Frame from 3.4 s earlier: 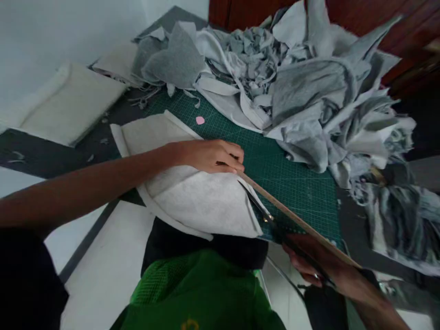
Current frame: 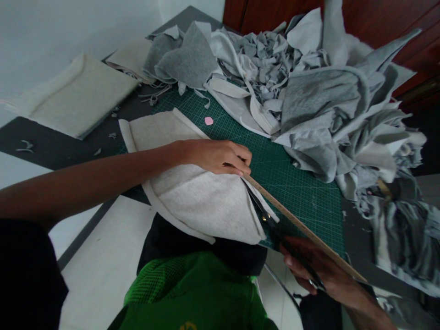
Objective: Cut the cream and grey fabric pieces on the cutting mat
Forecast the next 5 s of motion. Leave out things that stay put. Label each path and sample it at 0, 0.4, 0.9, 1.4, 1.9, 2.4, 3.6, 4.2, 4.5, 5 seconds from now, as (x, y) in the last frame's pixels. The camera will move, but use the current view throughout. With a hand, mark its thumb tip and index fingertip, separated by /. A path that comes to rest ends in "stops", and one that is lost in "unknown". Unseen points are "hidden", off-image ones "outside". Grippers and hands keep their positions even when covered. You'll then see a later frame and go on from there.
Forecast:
black tailor's scissors: (278, 235) (279, 236) (279, 235) (275, 229) (274, 226) (272, 225) stops
right hand: (283, 261)/(286, 263) (284, 264)/(287, 264) (285, 262)/(289, 264) (280, 256)/(281, 257) (276, 249)/(282, 254) (274, 249)/(283, 254) (273, 246)/(278, 247) (274, 246)/(275, 248) stops

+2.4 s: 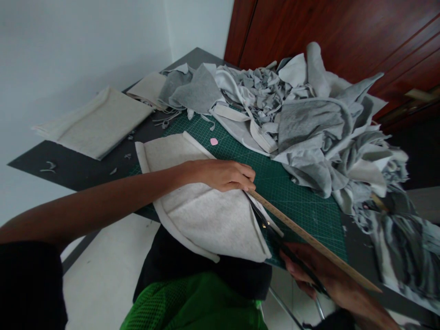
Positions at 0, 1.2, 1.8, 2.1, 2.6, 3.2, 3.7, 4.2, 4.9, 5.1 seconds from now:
wooden ruler: (305, 236) (303, 233) (303, 233) (302, 235) (302, 235) (301, 235) (298, 232) (291, 230) (308, 230) (307, 230)
right hand: (282, 265)/(291, 272) (281, 262)/(285, 264) (282, 263)/(283, 266) (281, 261)/(281, 264) (281, 263)/(281, 265) (280, 263)/(282, 266) (279, 264)/(282, 266) (278, 266)/(283, 268) (285, 260)/(289, 267) (284, 260)/(288, 267)

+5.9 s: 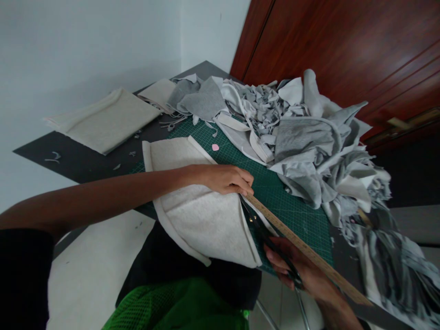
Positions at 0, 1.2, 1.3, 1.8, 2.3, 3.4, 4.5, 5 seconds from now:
wooden ruler: (298, 242) (298, 242) (298, 243) (298, 243) (298, 243) (307, 189) (257, 202) (257, 201)
left hand: (247, 195)/(254, 203) (247, 194)/(255, 203) (247, 194)/(255, 203) (246, 194)/(254, 204) (245, 195)/(255, 203) (249, 171)/(249, 178) (227, 180)/(225, 174) (227, 179)/(224, 173)
right hand: (266, 252)/(269, 260) (266, 250)/(264, 253) (267, 250)/(265, 254) (265, 250)/(264, 259) (263, 255)/(267, 260) (264, 251)/(268, 259) (270, 247)/(265, 258) (267, 248)/(263, 257)

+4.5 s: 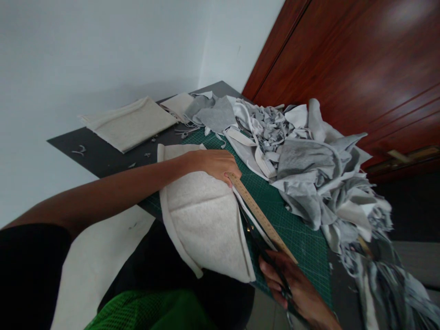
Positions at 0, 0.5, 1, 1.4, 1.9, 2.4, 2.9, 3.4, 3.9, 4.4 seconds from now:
black tailor's scissors: (258, 244) (257, 244) (258, 244) (263, 252) (336, 263) (322, 239) (315, 240) (318, 243) stops
wooden ruler: (258, 214) (258, 214) (258, 215) (259, 217) (260, 216) (273, 223) (254, 201) (237, 182) (222, 154) (257, 148)
right hand: (268, 262)/(262, 274) (264, 263)/(260, 274) (266, 264)/(258, 261) (269, 274)/(268, 282) (335, 292)/(333, 283) (331, 264)/(330, 250) (323, 263)/(320, 246) (305, 238)/(301, 226) (246, 190)/(242, 188) (273, 195)/(270, 193)

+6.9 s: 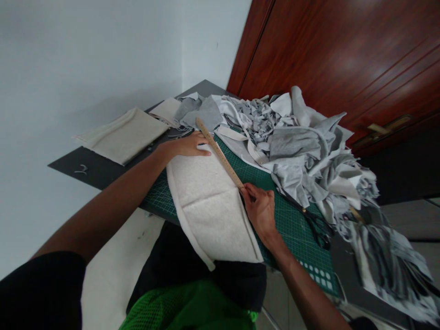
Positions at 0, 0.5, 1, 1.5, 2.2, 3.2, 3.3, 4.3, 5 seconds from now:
wooden ruler: (220, 155) (234, 168) (231, 170) (236, 173) (237, 175) (241, 176) (242, 175) (226, 159) (222, 156)
cream fabric piece with curled edges: (209, 199) (209, 197) (207, 199) (208, 198) (208, 199) (213, 201) (215, 200) (223, 204) (226, 205)
left hand: (210, 155)/(214, 146) (210, 154)/(214, 141) (212, 149)/(213, 131) (219, 152)/(225, 148) (222, 153)/(221, 153) (225, 155)/(231, 154) (225, 155)/(229, 155) (224, 155)/(226, 157) (222, 157)/(224, 157)
right hand: (244, 190)/(240, 190) (255, 201)/(249, 198) (256, 204)/(251, 199) (257, 203)/(253, 199) (258, 204)/(253, 199) (265, 204)/(260, 199) (267, 201)/(262, 197) (249, 178)/(246, 179) (250, 177)/(248, 177)

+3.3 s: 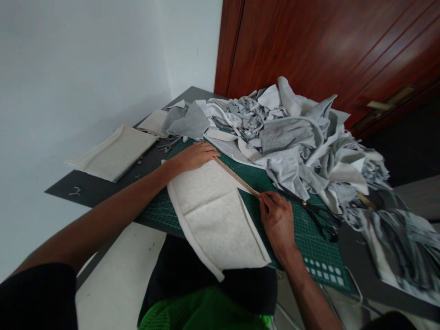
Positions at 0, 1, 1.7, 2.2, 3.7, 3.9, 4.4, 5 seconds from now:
wooden ruler: (234, 176) (216, 162) (211, 160) (218, 162) (208, 161) (209, 162) (208, 165) (212, 164)
cream fabric piece with curled edges: (211, 204) (218, 208) (222, 208) (222, 210) (237, 211) stops
left hand: (215, 158)/(219, 157) (212, 158)/(216, 160) (212, 160)/(214, 160) (210, 163)/(214, 164) (215, 186)/(220, 173) (215, 187)/(220, 176) (207, 185)/(211, 178) (206, 185)/(213, 176)
right hand: (262, 200)/(258, 196) (240, 178)/(238, 180) (242, 177)/(241, 177) (249, 183)/(248, 188) (243, 177)/(240, 179) (245, 177)/(241, 177) stops

